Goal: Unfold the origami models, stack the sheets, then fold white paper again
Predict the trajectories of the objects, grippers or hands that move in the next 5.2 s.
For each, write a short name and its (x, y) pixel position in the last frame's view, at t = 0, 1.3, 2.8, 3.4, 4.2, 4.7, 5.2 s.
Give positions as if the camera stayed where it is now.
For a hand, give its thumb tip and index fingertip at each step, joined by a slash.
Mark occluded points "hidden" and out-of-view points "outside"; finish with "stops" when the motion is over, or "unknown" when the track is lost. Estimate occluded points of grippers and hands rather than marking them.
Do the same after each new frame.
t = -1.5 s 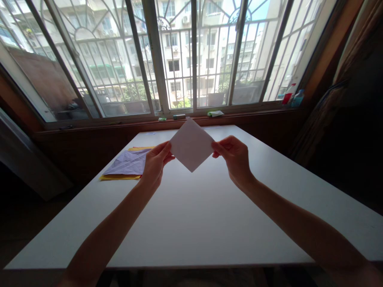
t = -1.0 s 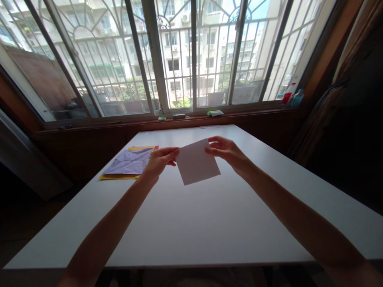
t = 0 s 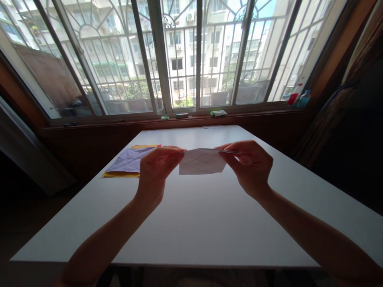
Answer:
white origami paper: (202, 161) (202, 158) (206, 151) (205, 189) (203, 185) (205, 184) (210, 181)
left hand: (184, 154)/(180, 151) (188, 153)/(192, 152) (186, 150)/(196, 155) (201, 174)/(204, 180) (198, 179)/(200, 176) (199, 180)/(202, 178) (193, 169)/(190, 165)
right hand: (221, 155)/(227, 150) (219, 151)/(219, 137) (197, 187)/(192, 183) (203, 166)/(206, 168) (214, 171)/(212, 170) (216, 172)/(212, 172) (234, 148)/(235, 149)

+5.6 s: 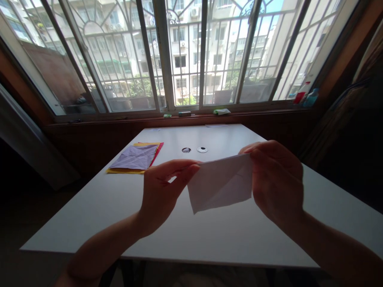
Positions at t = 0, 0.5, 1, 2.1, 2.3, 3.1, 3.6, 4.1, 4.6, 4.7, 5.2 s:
white origami paper: (220, 183) (220, 184) (222, 185) (215, 188) (213, 182) (216, 177) (219, 179) (213, 192) (208, 191) (208, 192) (205, 165)
left hand: (198, 167)/(197, 163) (196, 166)/(193, 154) (197, 169)/(194, 165) (194, 167)/(192, 165) (196, 164)/(193, 163) (196, 175)/(195, 173) (196, 178)/(193, 178) (197, 170)/(192, 169) (207, 173)/(201, 177) (206, 175)/(201, 180) (196, 159)/(189, 156)
right hand: (251, 150)/(252, 152) (250, 151)/(254, 153) (250, 151)/(255, 152) (226, 159)/(229, 155) (223, 157)/(224, 155) (226, 156)/(229, 152) (238, 149)/(231, 151) (225, 167)/(224, 167) (215, 170)/(215, 175) (213, 174)/(214, 179) (216, 158)/(221, 161)

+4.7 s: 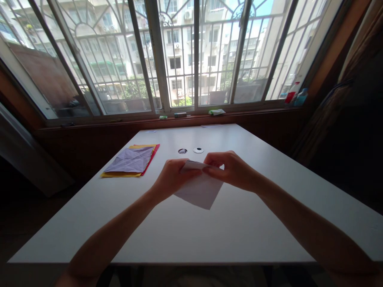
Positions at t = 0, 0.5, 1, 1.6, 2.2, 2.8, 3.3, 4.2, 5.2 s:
white origami paper: (201, 187) (197, 162) (192, 159) (189, 162) (192, 156) (187, 150) (206, 157) (196, 174) (216, 221)
left hand: (199, 172)/(194, 177) (189, 156)/(183, 154) (182, 148)/(178, 147) (163, 142)/(168, 143) (191, 157)/(184, 153) (188, 153)/(182, 147) (186, 159)/(186, 154) (179, 147)/(189, 149) (197, 186)/(198, 190)
right hand: (205, 170)/(206, 174) (207, 155)/(213, 157) (205, 159)/(210, 164) (205, 161)/(209, 165) (197, 163)/(196, 158) (204, 161)/(205, 157) (206, 149)/(203, 150) (206, 170)/(210, 171) (204, 195)/(189, 184)

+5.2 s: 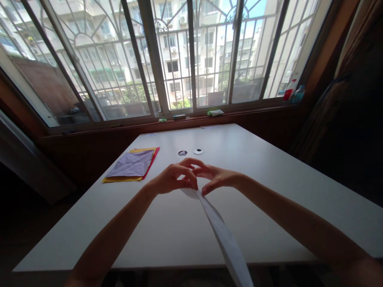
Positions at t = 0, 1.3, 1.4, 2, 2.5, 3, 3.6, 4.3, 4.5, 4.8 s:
white origami paper: (214, 219) (194, 174) (191, 173) (183, 175) (187, 181) (189, 181) (189, 187) (193, 167) (199, 156) (198, 153)
left hand: (195, 186)/(195, 190) (189, 160)/(189, 163) (187, 157)/(187, 160) (182, 151)/(186, 154) (190, 158)/(192, 159) (190, 159)/(190, 157) (190, 165)/(191, 163) (185, 171)/(188, 154) (175, 161)/(180, 148) (185, 159)/(189, 158)
right hand: (202, 195)/(187, 184) (203, 156)/(202, 149) (202, 157)/(199, 154) (192, 186)/(191, 175) (194, 176)/(195, 168) (196, 169)/(201, 172) (200, 173)/(205, 182) (200, 172)/(195, 160) (203, 164)/(201, 151) (204, 162)/(203, 148)

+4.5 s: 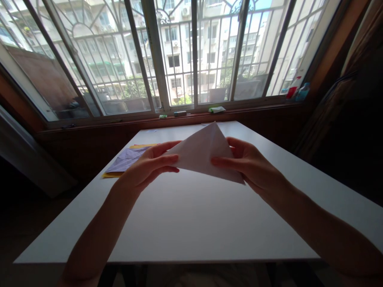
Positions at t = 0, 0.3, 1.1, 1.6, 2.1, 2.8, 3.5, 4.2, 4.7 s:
white origami paper: (206, 151) (206, 148) (205, 152) (205, 154) (212, 162) (209, 162) (208, 161) (208, 162) (205, 155)
left hand: (180, 157)/(185, 143) (192, 155)/(196, 154) (204, 169)/(208, 177) (205, 175)/(201, 174) (207, 179)/(201, 174) (203, 178)/(199, 170) (203, 177)/(199, 172) (204, 177)/(198, 168) (203, 177)/(199, 175)
right hand: (212, 160)/(209, 147) (215, 158)/(212, 143) (213, 166)/(213, 147) (213, 161)/(211, 152) (232, 150)/(238, 151) (240, 146)/(241, 153) (238, 144)/(245, 137) (242, 143)/(248, 137) (218, 159)/(219, 147)

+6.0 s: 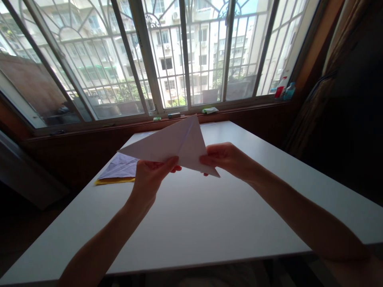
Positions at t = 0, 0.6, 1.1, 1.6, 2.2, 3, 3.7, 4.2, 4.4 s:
white origami paper: (178, 143) (181, 148) (181, 147) (182, 148) (188, 152) (190, 156) (188, 156) (189, 158) (191, 160)
left hand: (180, 159)/(176, 162) (179, 162)/(176, 165) (180, 161)/(176, 163) (178, 161)/(175, 165) (185, 167)/(182, 165) (187, 168)/(182, 168) (186, 167)/(182, 166) (185, 169)/(183, 163) (186, 171)/(183, 168)
right hand: (199, 161)/(198, 164) (208, 179)/(207, 177) (209, 177)/(196, 172) (215, 188)/(200, 176) (197, 134)/(201, 145) (204, 133)/(201, 140) (206, 135)/(199, 140) (206, 135)/(200, 142) (208, 135)/(203, 145)

